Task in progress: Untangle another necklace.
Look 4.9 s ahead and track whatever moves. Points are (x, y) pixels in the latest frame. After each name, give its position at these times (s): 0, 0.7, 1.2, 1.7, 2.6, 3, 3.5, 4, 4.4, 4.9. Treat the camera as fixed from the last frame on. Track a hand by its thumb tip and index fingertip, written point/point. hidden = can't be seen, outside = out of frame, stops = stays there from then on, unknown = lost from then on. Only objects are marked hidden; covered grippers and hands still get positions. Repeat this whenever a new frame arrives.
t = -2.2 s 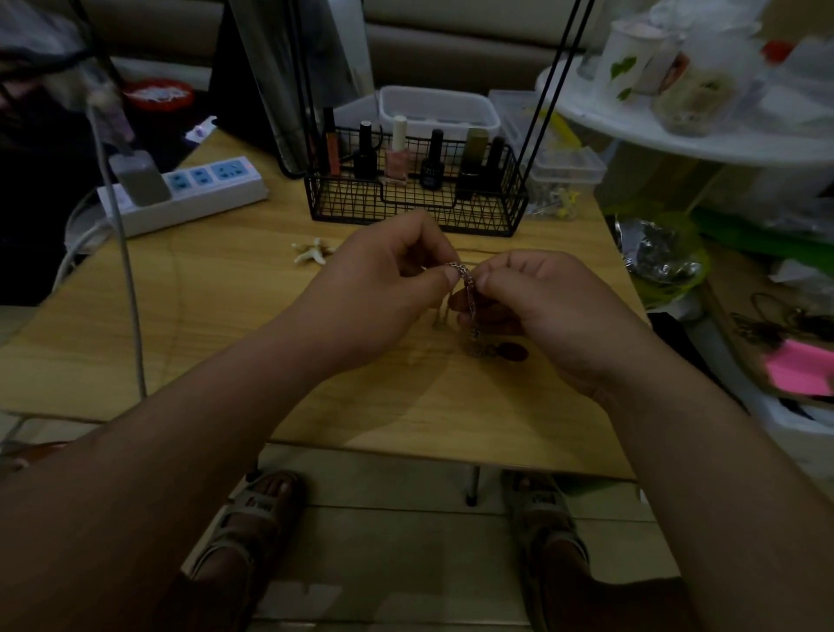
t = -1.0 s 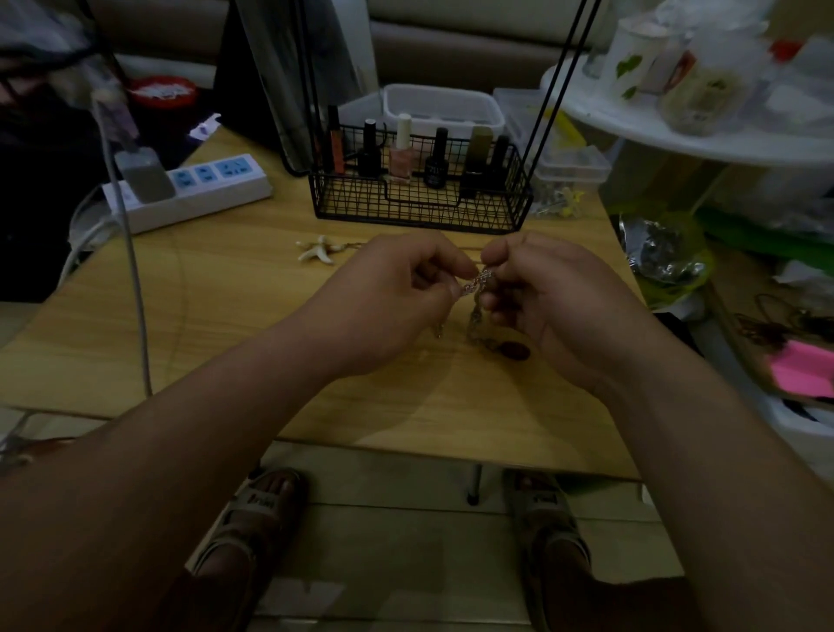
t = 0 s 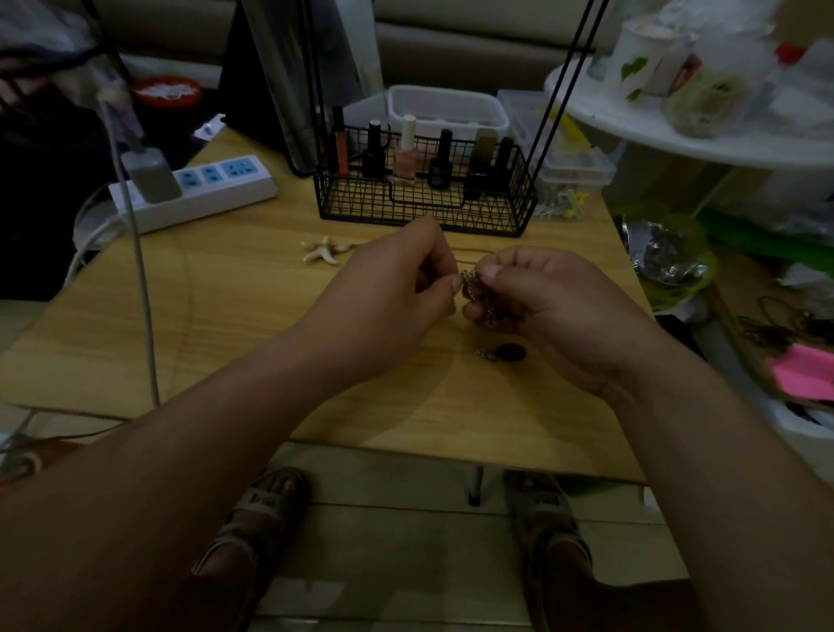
silver chain necklace with dark red oval pendant: (474, 292) (474, 287) (454, 284) (472, 288) (470, 300) (459, 291) (467, 289) (469, 279) (465, 288) (472, 312)
left hand: (456, 284)/(449, 280) (449, 248)/(447, 263) (450, 239)/(446, 263) (455, 288)/(458, 299) (455, 298)/(449, 290) (450, 275)/(446, 278) (457, 294)/(457, 295) (466, 289)/(461, 292) (451, 265)/(444, 273) (455, 286)/(438, 283)
right hand: (483, 272)/(468, 287) (493, 263)/(473, 279) (466, 285)/(461, 293) (481, 275)/(478, 270) (474, 282)/(465, 295) (457, 305)/(463, 297) (470, 285)/(467, 290) (478, 280)/(470, 278) (485, 270)/(480, 274) (461, 274)/(459, 314)

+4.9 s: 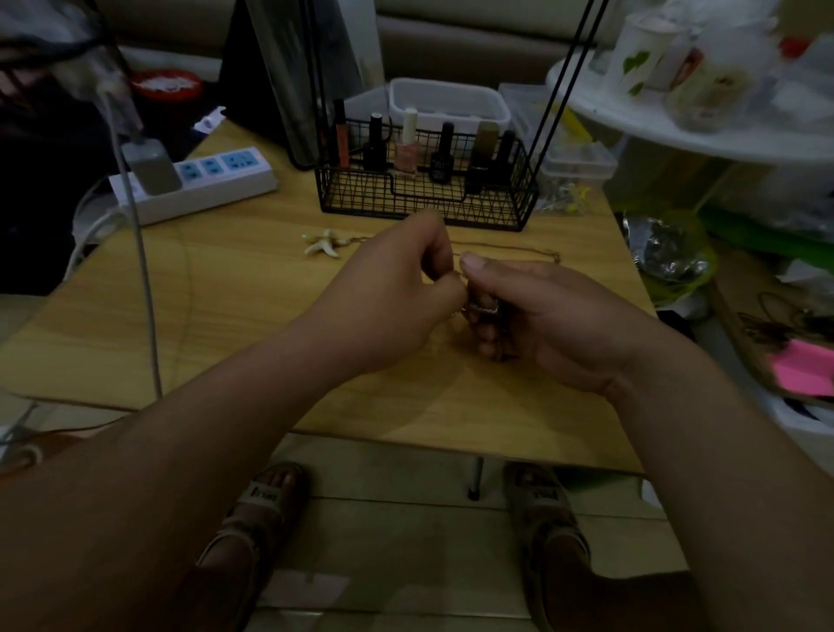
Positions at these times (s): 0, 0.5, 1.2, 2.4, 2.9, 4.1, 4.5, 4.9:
silver chain necklace with dark red oval pendant: (474, 304) (466, 283) (446, 270) (473, 273) (469, 291) (474, 287) (474, 280) (462, 286)
left hand: (457, 278)/(440, 274) (452, 273)/(457, 285) (457, 238)/(448, 255) (459, 281)/(453, 273) (470, 286)/(461, 289) (470, 287)/(472, 290) (463, 278)/(461, 283) (452, 264)/(456, 261)
right hand: (463, 266)/(461, 305) (480, 263)/(476, 262) (453, 289)/(447, 288) (488, 259)/(486, 266) (484, 265)/(494, 263) (516, 251)/(502, 220) (478, 291)/(476, 282) (471, 288)/(472, 286)

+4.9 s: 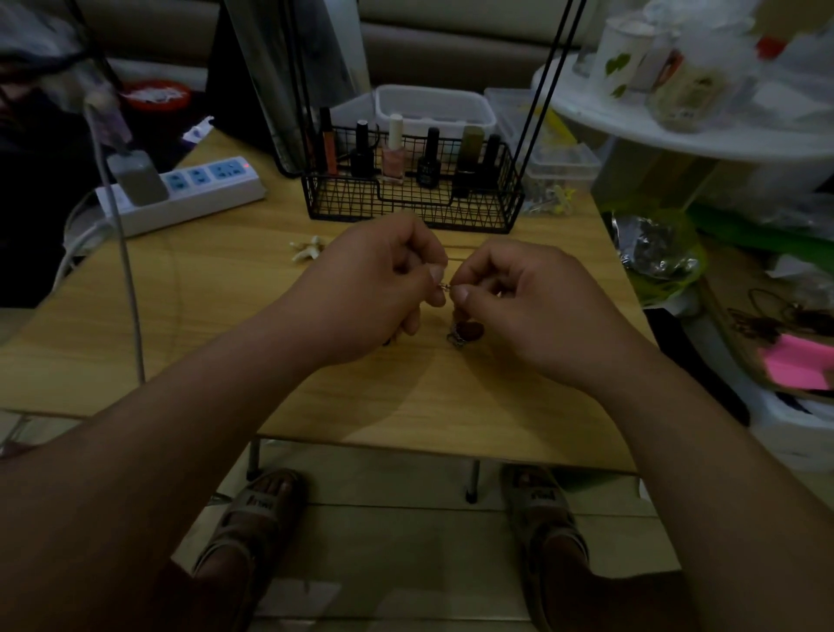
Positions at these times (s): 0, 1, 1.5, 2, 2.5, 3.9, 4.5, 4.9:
silver chain necklace with dark red oval pendant: (447, 289) (459, 284) (459, 283) (465, 281) (461, 277) (486, 269) (466, 292) (452, 288)
left hand: (437, 267)/(440, 265) (452, 286)/(450, 275) (452, 278)/(451, 265) (463, 268)/(453, 279) (445, 262)/(444, 269) (458, 274)/(456, 275) (453, 278)/(447, 290) (449, 268)/(446, 274)
right hand: (456, 291)/(456, 289) (455, 295)/(470, 286) (467, 285)/(463, 291) (476, 264)/(455, 275) (474, 251)/(465, 260) (502, 246)/(503, 259) (475, 280)/(454, 289) (465, 286)/(455, 293)

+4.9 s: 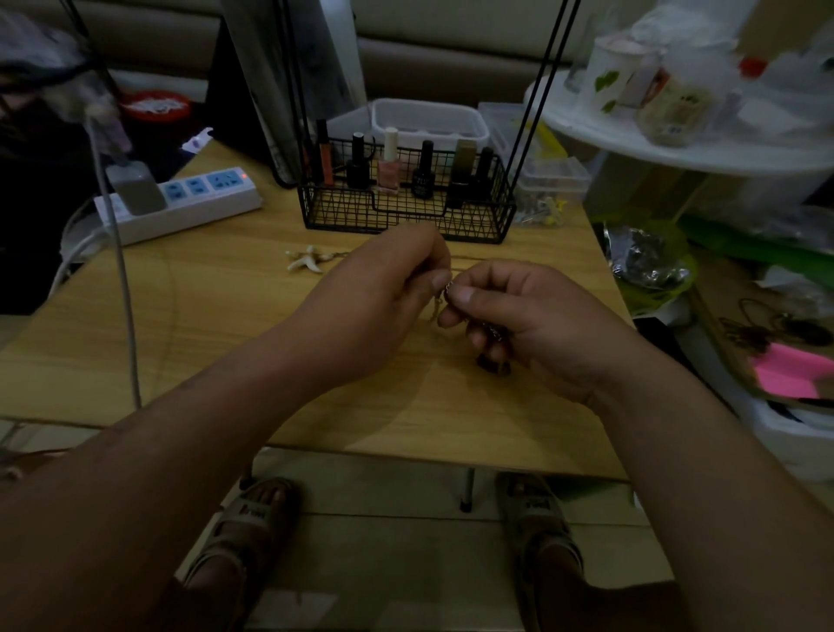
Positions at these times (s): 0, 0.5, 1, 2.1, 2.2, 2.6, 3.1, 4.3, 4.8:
silver chain necklace with dark red oval pendant: (443, 297) (447, 290) (447, 298) (462, 276) (457, 270) (447, 239) (458, 235) (477, 251) (491, 262)
left hand: (441, 278)/(437, 284) (442, 281)/(444, 291) (438, 282)/(438, 291) (444, 289)/(451, 264) (452, 286)/(456, 275) (419, 246)/(429, 266) (441, 232)/(454, 244) (451, 269)/(462, 244) (485, 284)/(480, 269)
right hand: (456, 295)/(447, 303) (451, 293)/(454, 291) (459, 279)/(452, 289) (484, 241)/(473, 256) (491, 229)/(480, 241) (512, 213)/(496, 215) (486, 243)/(471, 230) (517, 232)/(525, 233) (532, 223)/(531, 232)

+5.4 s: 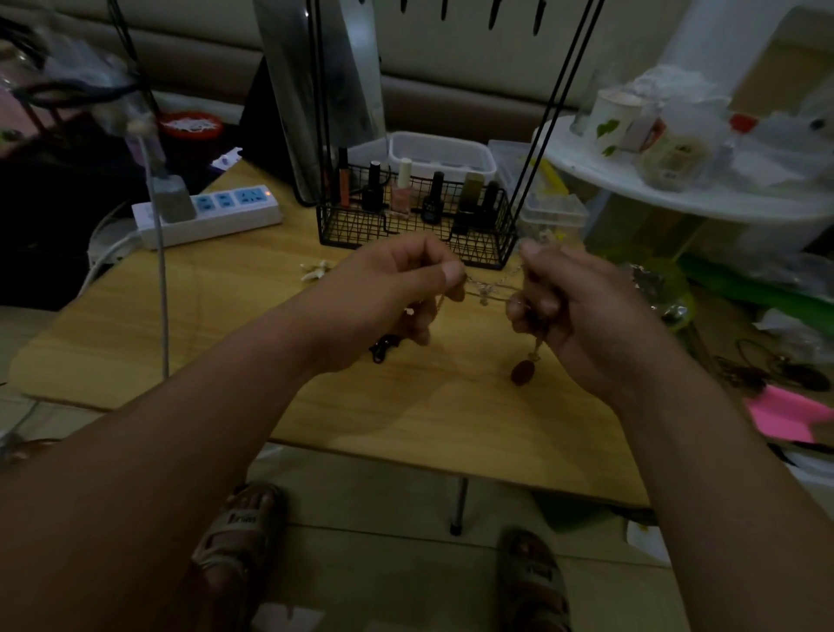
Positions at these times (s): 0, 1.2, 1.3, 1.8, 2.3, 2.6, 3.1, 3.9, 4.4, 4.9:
silver chain necklace with dark red oval pendant: (485, 291) (468, 311) (473, 315) (468, 306) (460, 303) (462, 294) (464, 295) (470, 286) (467, 291) (466, 280)
left hand: (452, 274)/(453, 288) (462, 304)/(464, 298) (461, 304)/(458, 304) (454, 286)/(449, 290) (454, 292)/(459, 287) (446, 298)/(465, 277) (440, 277)/(457, 262) (462, 298)/(456, 297) (453, 292)/(450, 297) (451, 285)/(448, 294)
right hand: (522, 249)/(525, 271) (482, 288)/(462, 318) (481, 291)/(466, 326) (485, 291)/(470, 311) (469, 303)/(470, 300) (473, 299)/(475, 302) (476, 302)/(477, 291) (475, 290)/(476, 294) (475, 296)/(475, 298) (480, 277)/(476, 275)

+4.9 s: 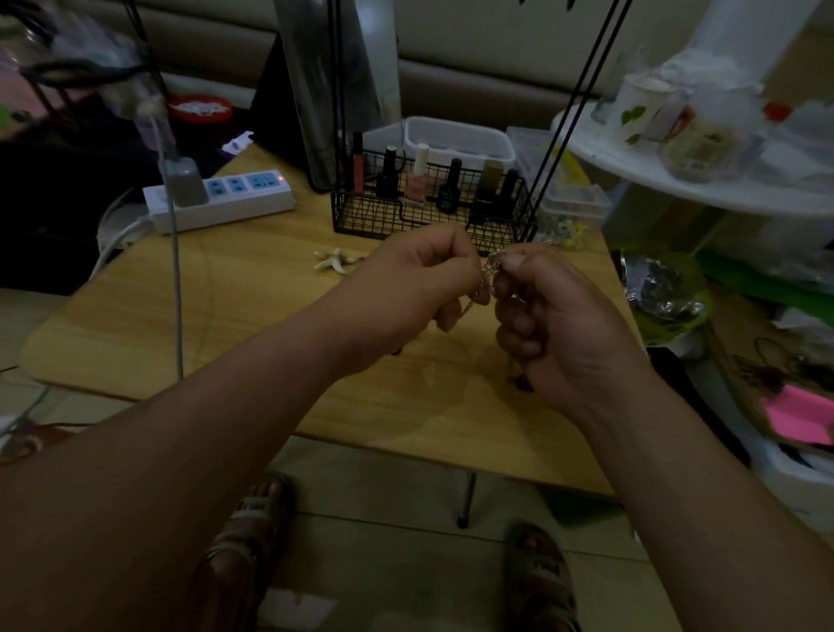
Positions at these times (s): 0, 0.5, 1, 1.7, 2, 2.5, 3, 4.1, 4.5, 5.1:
silver chain necklace with dark red oval pendant: (490, 271) (479, 314) (510, 269) (517, 289) (519, 298) (527, 301) (516, 289) (514, 290) (502, 288) (507, 285)
left hand: (475, 276)/(472, 285) (452, 264)/(451, 269) (471, 269)/(472, 290) (448, 281)/(473, 282) (474, 273)/(487, 222) (485, 272)/(487, 296) (493, 298)/(500, 279) (497, 287)/(500, 286) (495, 269)/(494, 305) (489, 296)/(493, 292)
right hand: (504, 268)/(502, 266) (493, 293)/(488, 302) (565, 234)/(550, 248) (538, 246)/(501, 275) (539, 242)/(489, 284) (548, 288)/(519, 277) (537, 280)/(528, 285) (527, 287)/(517, 307) (526, 283)/(518, 293) (512, 301)/(513, 305)

